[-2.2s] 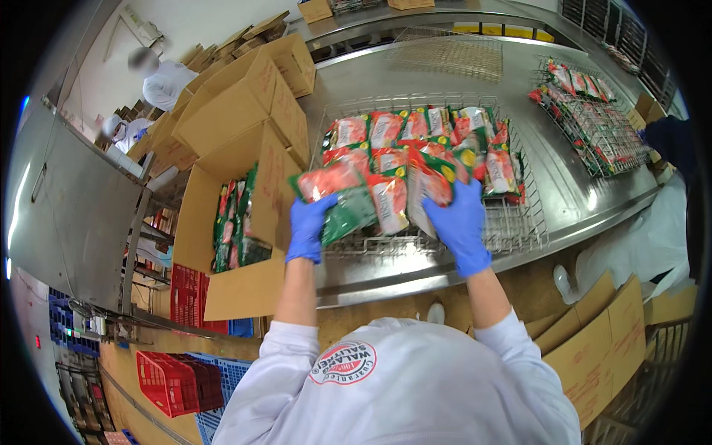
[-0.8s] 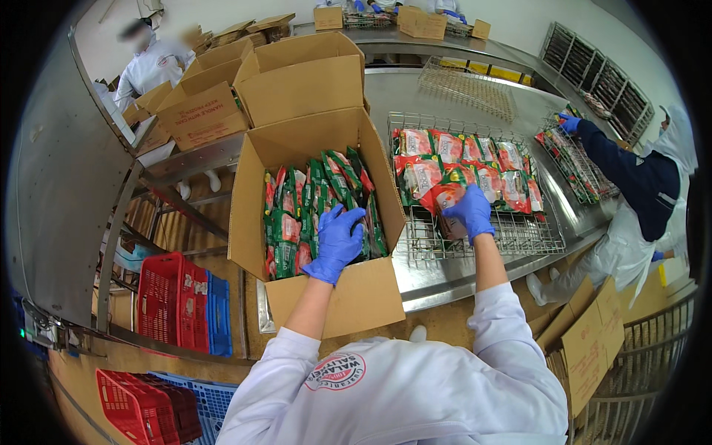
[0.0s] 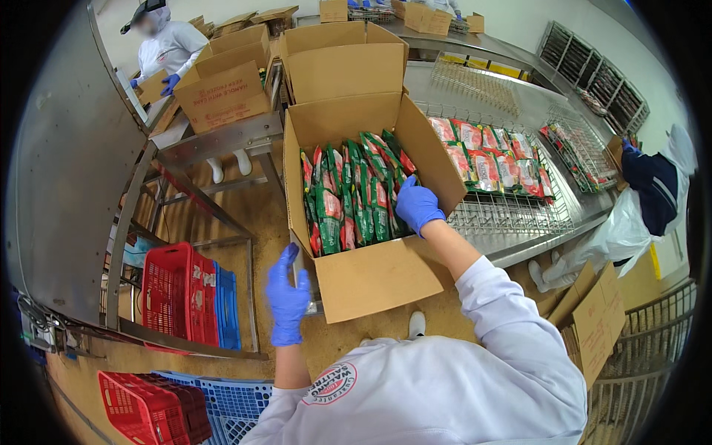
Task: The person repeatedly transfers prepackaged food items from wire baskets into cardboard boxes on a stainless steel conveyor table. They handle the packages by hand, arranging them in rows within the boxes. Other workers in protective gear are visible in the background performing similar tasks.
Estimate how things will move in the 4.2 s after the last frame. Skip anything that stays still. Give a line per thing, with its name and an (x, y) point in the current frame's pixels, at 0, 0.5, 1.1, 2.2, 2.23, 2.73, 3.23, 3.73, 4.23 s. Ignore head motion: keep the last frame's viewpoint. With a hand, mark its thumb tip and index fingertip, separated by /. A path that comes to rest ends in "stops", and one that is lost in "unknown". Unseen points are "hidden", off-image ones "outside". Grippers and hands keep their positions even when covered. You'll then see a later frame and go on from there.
cardboard box of food pouches: (359, 200) (368, 198) (384, 274) (355, 29) (346, 35) (348, 46) (359, 46) stops
empty folding cardboard box: (599, 323) (599, 323) (599, 323) (599, 323) (599, 323) (599, 323) (599, 323) (593, 325) (612, 269)
wire basket of food pouches: (489, 172) (489, 172) (489, 172) (489, 172) (489, 172) (489, 172) (489, 183) (513, 160) (521, 161)
small stack of red and green pouches: hidden hidden hidden hidden hidden (475, 161) (463, 168) (505, 164) (517, 161)
small stack of red and green pouches: hidden hidden hidden hidden hidden (550, 173) (540, 183) (545, 154) (550, 151)
left hand: (304, 269)/(288, 245) (322, 272)/(310, 247) (260, 334)/(270, 328) (282, 64)/(291, 73) (281, 70)/(288, 79) (324, 41)/(321, 14) (432, 181)/(423, 179) (484, 174)/(471, 155) (608, 285)/(607, 280)
right hand: (402, 196)/(415, 177) (457, 204)/(460, 196) (482, 263)/(467, 264) (447, 40)/(412, 50) (437, 37)/(403, 49) (521, 213)/(498, 199) (570, 345)/(572, 343) (551, 342)/(572, 331) (583, 311)/(594, 300)

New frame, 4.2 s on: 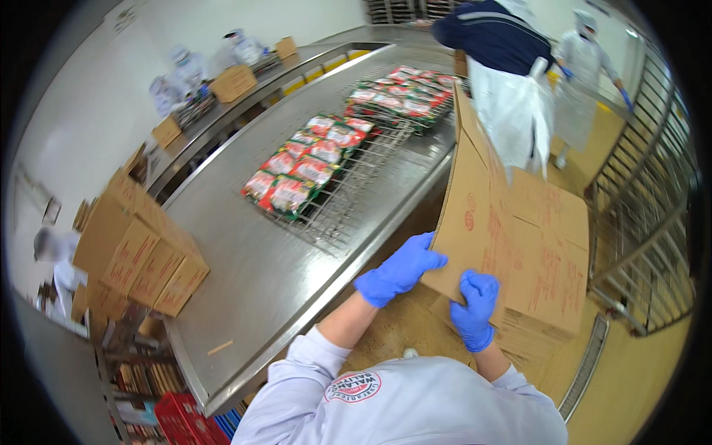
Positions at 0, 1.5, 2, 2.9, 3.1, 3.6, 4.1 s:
empty folding cardboard box: (476, 211) (179, 278) (187, 289) (220, 298) (216, 294) (200, 282) (218, 281)
left hand: (449, 261)/(461, 243) (214, 243)/(208, 223) (172, 251)/(171, 243) (183, 270)/(169, 252) (164, 297)/(154, 301) (158, 298)/(142, 295) (174, 309)/(157, 283)
right hand: (455, 297)/(460, 280) (181, 252)/(187, 225) (169, 267)/(174, 242) (222, 280)/(222, 281) (224, 229)/(227, 201) (190, 214)/(191, 179) (263, 326)/(240, 301)

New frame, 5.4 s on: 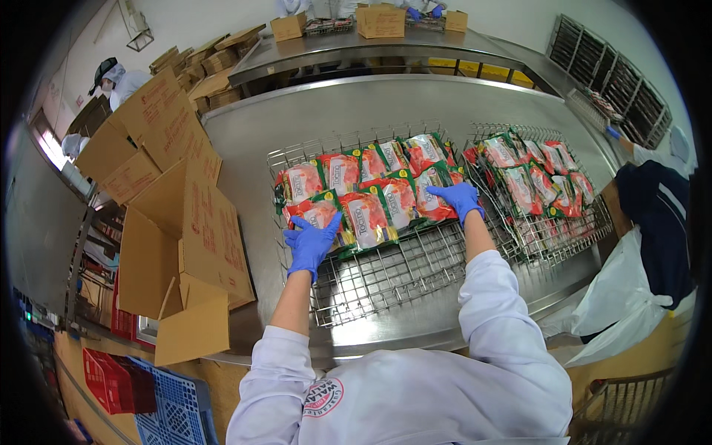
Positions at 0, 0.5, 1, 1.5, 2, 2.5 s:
small stack of red and green pouches: (315, 217) (324, 217) (344, 214) (347, 217) (336, 229) (338, 226)
small stack of red and green pouches: (436, 192) (427, 192) (405, 197) (398, 209) (388, 200) (390, 202)
left hand: (340, 217)/(289, 217) (352, 219)/(298, 216) (363, 215)/(320, 197) (350, 205)/(326, 208) (382, 236)/(338, 200) (367, 216)/(310, 200)
right hand: (428, 194)/(460, 187) (420, 192)/(426, 184) (406, 191)/(420, 151) (401, 209)/(398, 166) (366, 203)/(378, 162) (373, 209)/(387, 174)

